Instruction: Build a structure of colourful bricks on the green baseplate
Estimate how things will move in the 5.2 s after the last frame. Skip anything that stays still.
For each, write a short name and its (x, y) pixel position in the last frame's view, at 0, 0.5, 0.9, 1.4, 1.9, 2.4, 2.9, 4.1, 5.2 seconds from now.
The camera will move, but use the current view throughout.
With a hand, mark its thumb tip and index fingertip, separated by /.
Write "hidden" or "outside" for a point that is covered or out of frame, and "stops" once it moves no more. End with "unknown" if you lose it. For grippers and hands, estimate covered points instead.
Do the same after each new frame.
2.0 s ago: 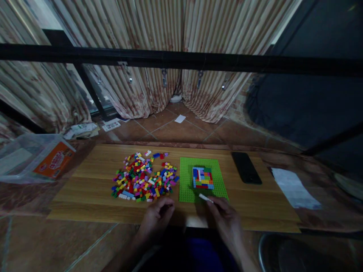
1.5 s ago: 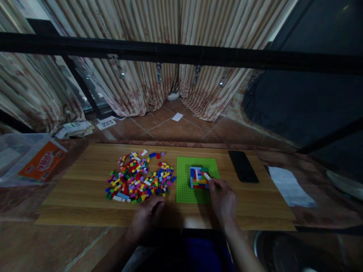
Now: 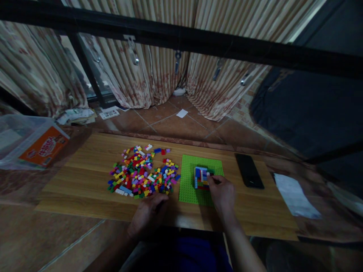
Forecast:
right hand: (209, 175)/(209, 179) (209, 175)/(209, 179) (207, 175)/(208, 179) (209, 185)/(205, 186) (180, 188)/(175, 186) (175, 184)/(172, 185) (210, 173)/(208, 174) (204, 173)/(205, 173) (207, 170)/(208, 166)

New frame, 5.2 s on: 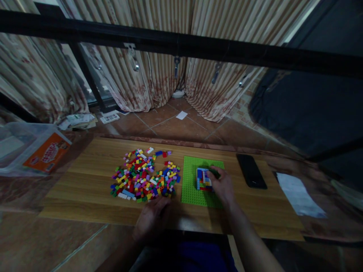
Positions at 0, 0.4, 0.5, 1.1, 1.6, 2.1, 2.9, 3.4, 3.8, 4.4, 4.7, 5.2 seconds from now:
blue brick: (159, 153) (159, 153) (159, 153) (159, 153) (159, 153) (159, 153) (159, 153) (157, 154) (160, 160) (225, 191) (219, 179) (214, 176)
right hand: (209, 171)/(210, 167) (208, 171)/(207, 168) (208, 171)/(206, 168) (207, 171)/(205, 167) (218, 169)/(215, 167) (184, 170)/(180, 167) (176, 181)/(172, 175) (158, 155)/(154, 154) (163, 163)/(157, 156) (229, 193)/(224, 188) (222, 180)/(219, 179) (218, 178)/(216, 179)

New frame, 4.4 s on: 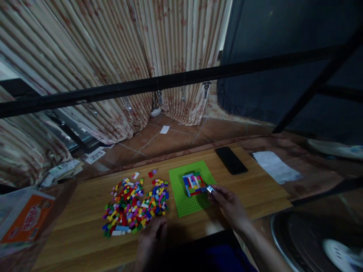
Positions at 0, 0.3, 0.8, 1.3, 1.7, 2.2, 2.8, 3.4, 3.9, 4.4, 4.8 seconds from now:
blue brick: (209, 189) (203, 179) (199, 178) stops
left hand: (165, 224)/(167, 222) (165, 224)/(167, 221) (164, 225)/(167, 221) (164, 225)/(167, 221) (164, 225)/(167, 220) (164, 225)/(167, 221) (165, 225)/(168, 221) (165, 225)/(169, 223) (156, 223)/(160, 219) (155, 194)/(159, 188) (145, 189)/(151, 184)
right hand: (211, 190)/(209, 187) (205, 180)/(204, 180) (202, 179)/(202, 180) (201, 179)/(201, 180) (201, 180)/(202, 180) (201, 179)/(201, 180) (199, 175)/(201, 175) (198, 175)/(199, 175) (214, 185)/(214, 182) (214, 187)/(214, 184) (214, 187)/(214, 185)

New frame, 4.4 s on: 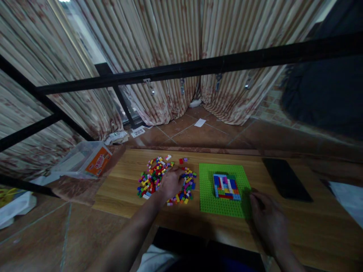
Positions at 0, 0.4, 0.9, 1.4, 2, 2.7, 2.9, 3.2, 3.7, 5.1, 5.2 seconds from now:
short red brick: (181, 161) (181, 161) (181, 160) (218, 175) (222, 177) (224, 176) (223, 176) (224, 177) (222, 177) stops
left hand: (182, 178)/(187, 175) (175, 171)/(181, 168) (182, 163)/(184, 161) (216, 176)/(227, 175) (221, 178)/(221, 180) (221, 177)/(221, 177) (220, 178)/(221, 178) (220, 179)/(221, 181) (220, 179)/(222, 177) (220, 173)/(222, 172) (213, 171)/(215, 169)

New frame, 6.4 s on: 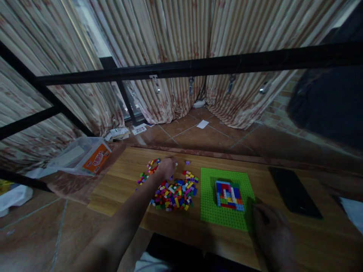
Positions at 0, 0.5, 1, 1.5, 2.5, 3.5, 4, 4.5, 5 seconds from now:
long red brick: hidden hidden hidden hidden hidden (169, 176) (213, 203) (222, 202) (226, 198)
left hand: (174, 164)/(178, 165) (186, 163)/(191, 161) (202, 181)/(200, 179) (186, 180)/(186, 182) (157, 176)/(157, 174) (169, 180)/(170, 176) (211, 206)/(213, 202) (218, 203)/(220, 206) (216, 199)/(218, 197)
right hand: (255, 210)/(253, 207) (255, 209)/(253, 207) (255, 211)/(254, 208) (256, 212)/(254, 209) (256, 209)/(253, 207) (256, 208)/(252, 206) (257, 207)/(252, 204) (240, 213)/(236, 202) (237, 202)/(232, 199)

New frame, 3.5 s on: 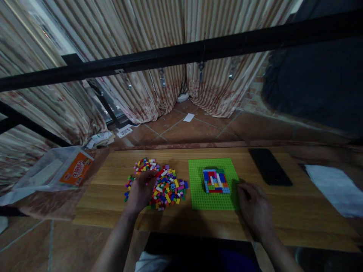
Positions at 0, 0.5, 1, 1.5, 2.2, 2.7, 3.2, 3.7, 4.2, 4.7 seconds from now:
long red brick: (157, 175) (202, 192) (210, 190) (213, 185) stops
left hand: (156, 179)/(158, 174) (200, 195)/(201, 191) (206, 191)/(208, 194) (204, 188)/(206, 186) (205, 187)/(209, 187) (206, 186)/(209, 187) (206, 186)/(208, 190) (205, 187)/(207, 192) (201, 190)/(208, 185) (172, 191)/(177, 186)
right hand: (240, 189)/(237, 187) (241, 188)/(237, 186) (226, 196)/(221, 187) (222, 187)/(218, 185) (227, 182)/(223, 176) (223, 179)/(223, 173) (220, 179)/(223, 174) (220, 180)/(222, 174) (224, 180)/(224, 175) (243, 189)/(242, 184)

